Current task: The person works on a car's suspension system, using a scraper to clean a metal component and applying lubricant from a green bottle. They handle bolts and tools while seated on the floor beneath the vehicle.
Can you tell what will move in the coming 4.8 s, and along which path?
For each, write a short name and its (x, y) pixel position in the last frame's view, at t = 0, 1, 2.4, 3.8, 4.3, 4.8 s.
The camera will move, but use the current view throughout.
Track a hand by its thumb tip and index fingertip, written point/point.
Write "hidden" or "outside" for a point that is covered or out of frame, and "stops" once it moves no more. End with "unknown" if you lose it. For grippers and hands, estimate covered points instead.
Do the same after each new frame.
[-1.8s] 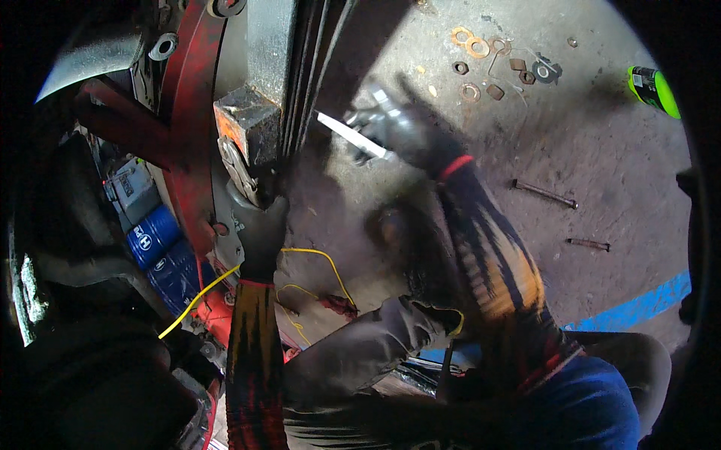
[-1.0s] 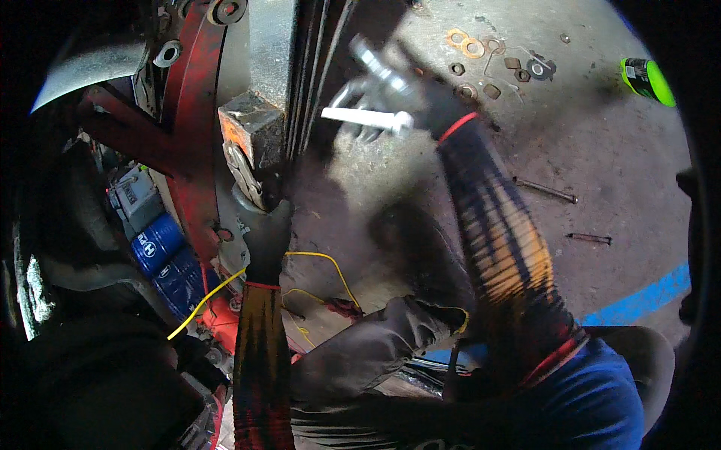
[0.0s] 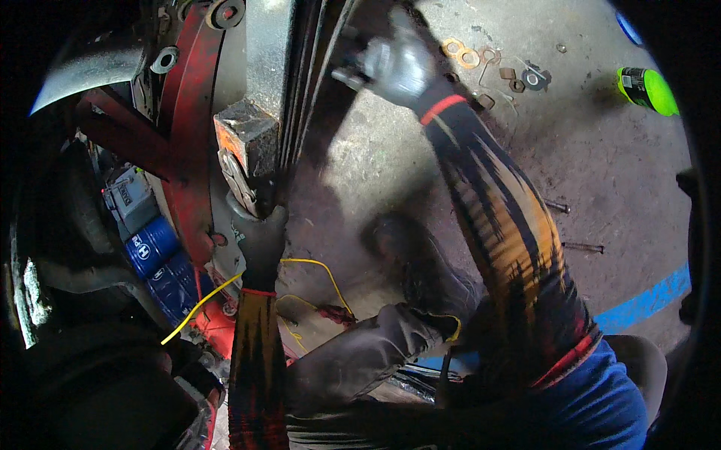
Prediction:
small silver combination wrench: (349, 79) hidden hidden hidden (335, 81) (322, 165)
right hand: (406, 13)/(354, 26) (317, 128)/(318, 120) (322, 144)/(328, 128) (339, 71)/(306, 99) (386, 31)/(335, 49) (339, 97)/(311, 119)

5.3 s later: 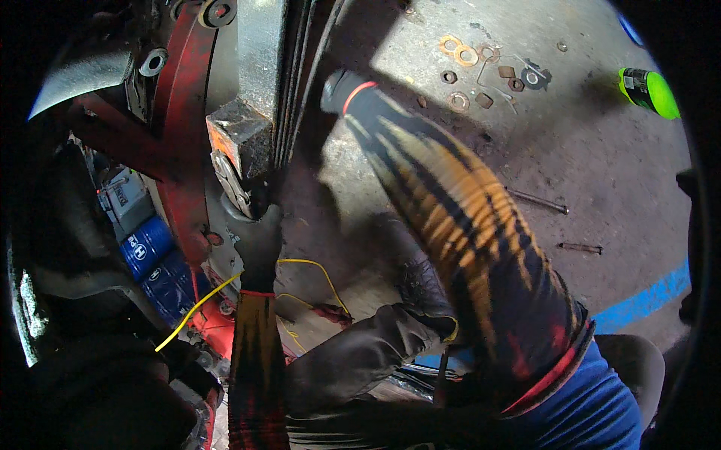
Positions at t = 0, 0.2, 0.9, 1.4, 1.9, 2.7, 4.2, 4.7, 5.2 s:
small silver combination wrench: hidden hidden hidden (327, 161) hidden hidden hidden (346, 88) (346, 88)
left hand: (271, 206)/(231, 184) (272, 207)/(234, 183) (272, 206)/(232, 184) (273, 207)/(243, 183) (271, 207)/(240, 186) (271, 205)/(234, 184) (266, 196)/(243, 181) (264, 201)/(242, 185) (268, 206)/(244, 193)
right hand: (346, 42)/(313, 60) (333, 66)/(303, 85) (395, 15)/(323, 45) (354, 102)/(320, 134) (342, 53)/(309, 79) (352, 32)/(328, 54) (325, 149)/(335, 138) (356, 36)/(327, 70) (318, 121)/(328, 111)

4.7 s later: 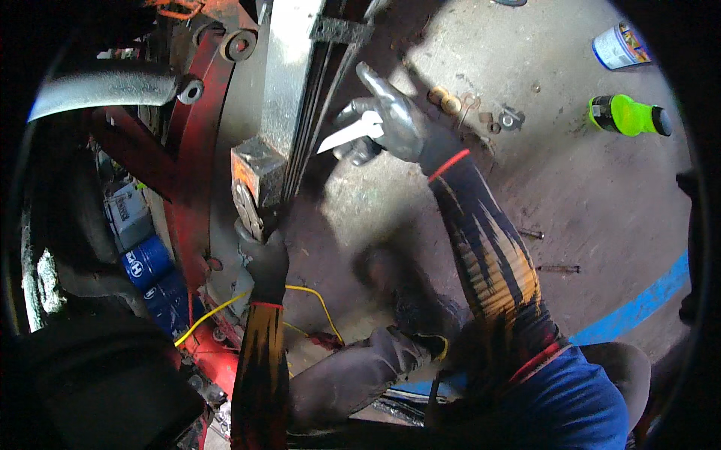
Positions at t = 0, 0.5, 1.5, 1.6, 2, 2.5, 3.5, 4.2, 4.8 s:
small silver combination wrench: (349, 133) (349, 133) (349, 133) (347, 111) (326, 159) (310, 200) hidden hidden (348, 164)
metal locking pliers: (249, 213) (253, 217) (259, 201) (258, 203) (251, 210) (255, 209) (246, 211) stops
right hand: (360, 87)/(334, 116) (322, 159)/(331, 150) (366, 99)/(354, 128) (392, 73)/(373, 96) (310, 136)/(326, 132) (327, 151)/(309, 176) (323, 111)/(318, 117) (313, 158)/(300, 163) (373, 119)/(346, 149)

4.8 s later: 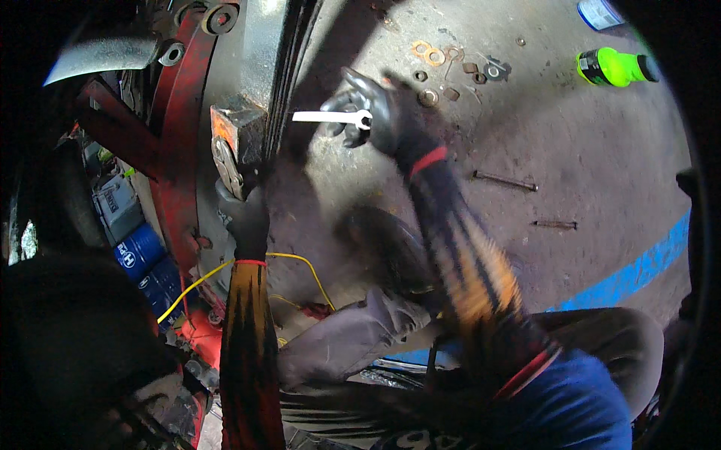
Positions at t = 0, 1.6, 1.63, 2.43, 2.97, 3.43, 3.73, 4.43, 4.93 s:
small silver combination wrench: (330, 117) hidden hidden hidden hidden hidden hidden (343, 146) (303, 125)
right hand: (354, 70)/(328, 103) (300, 78)/(298, 74) (300, 78)/(298, 74) (301, 90)/(298, 91) (300, 89)/(299, 93) (301, 84)/(300, 89) (309, 68)/(307, 76) (330, 162)/(336, 161) (296, 143)/(298, 138)

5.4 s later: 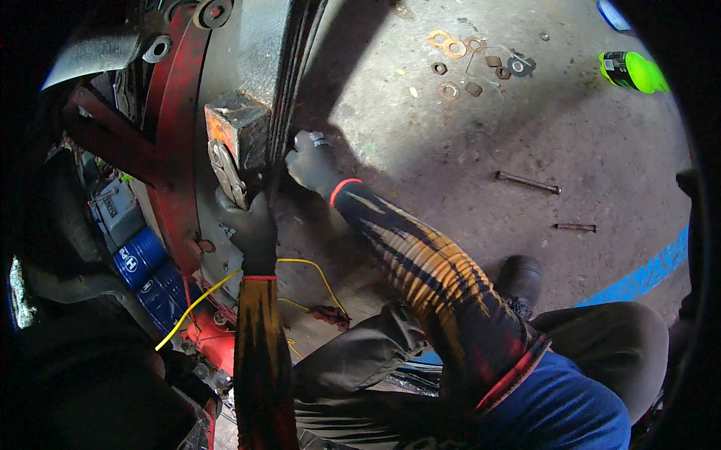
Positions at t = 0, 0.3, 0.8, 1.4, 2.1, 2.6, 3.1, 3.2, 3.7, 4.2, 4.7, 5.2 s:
small silver combination wrench: (309, 131) (310, 135) (311, 142) (316, 113) (351, 177) (351, 177) (349, 100) (366, 103) (389, 149) (325, 157) (313, 169) (285, 205)
metal locking pliers: (229, 175) (229, 175) (227, 174) (243, 197) stops
left hand: (259, 187)/(241, 175) (260, 187)/(243, 176) (255, 183)/(238, 174) (288, 289)/(262, 258) (301, 414)/(295, 397) (286, 377)/(269, 351) (281, 356)/(242, 328) (294, 368)/(256, 340) (296, 426)/(260, 412) (280, 426)/(239, 413) (282, 426)/(243, 403) (295, 420)/(255, 395)
right hand: (289, 153)/(295, 151) (294, 138)/(299, 139) (313, 143)/(316, 159) (336, 123)/(335, 122) (675, 160)/(657, 106) (481, 168)/(516, 143) (392, 85)/(398, 70) (411, 96)/(415, 81) (416, 136)/(422, 128) (338, 124)/(349, 119) (330, 124)/(331, 117) (307, 118)/(295, 126)

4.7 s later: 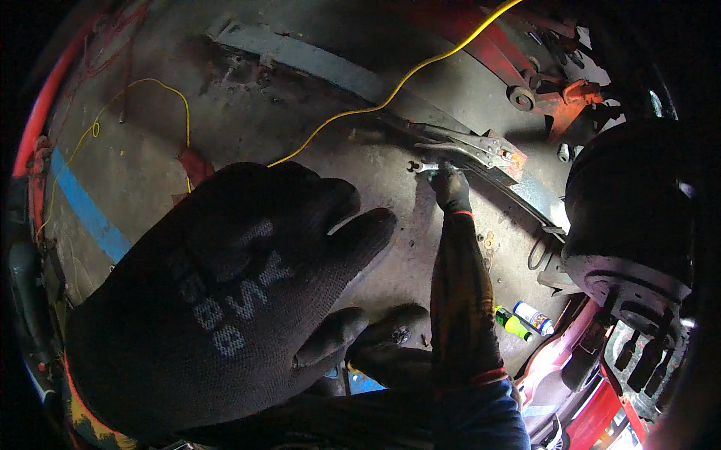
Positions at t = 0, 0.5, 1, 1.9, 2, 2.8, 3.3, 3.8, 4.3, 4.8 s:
small silver combination wrench: (430, 168) (428, 157) (444, 166) (469, 182) (471, 183) (444, 200) stops
long silver combination wrench: hidden hidden hidden hidden hidden (200, 300) (203, 287) (208, 300) (138, 93) (290, 92)
left hand: (336, 307)/(396, 209) (353, 310)/(389, 221) (452, 153)/(451, 126) (277, 154)/(293, 113) (204, 152)/(203, 118) (206, 318)/(201, 322) (220, 316)/(210, 313) (227, 328)/(220, 326) (98, 171)/(107, 167) unknown
right hand: (435, 164)/(435, 161) (457, 161)/(448, 148) (467, 163)/(450, 150) (456, 181)/(447, 188) (454, 186)/(448, 191) (527, 294)/(529, 287) (485, 293)/(492, 280) (321, 261)/(336, 239) (139, 167)/(149, 161) (303, 109)/(320, 96)

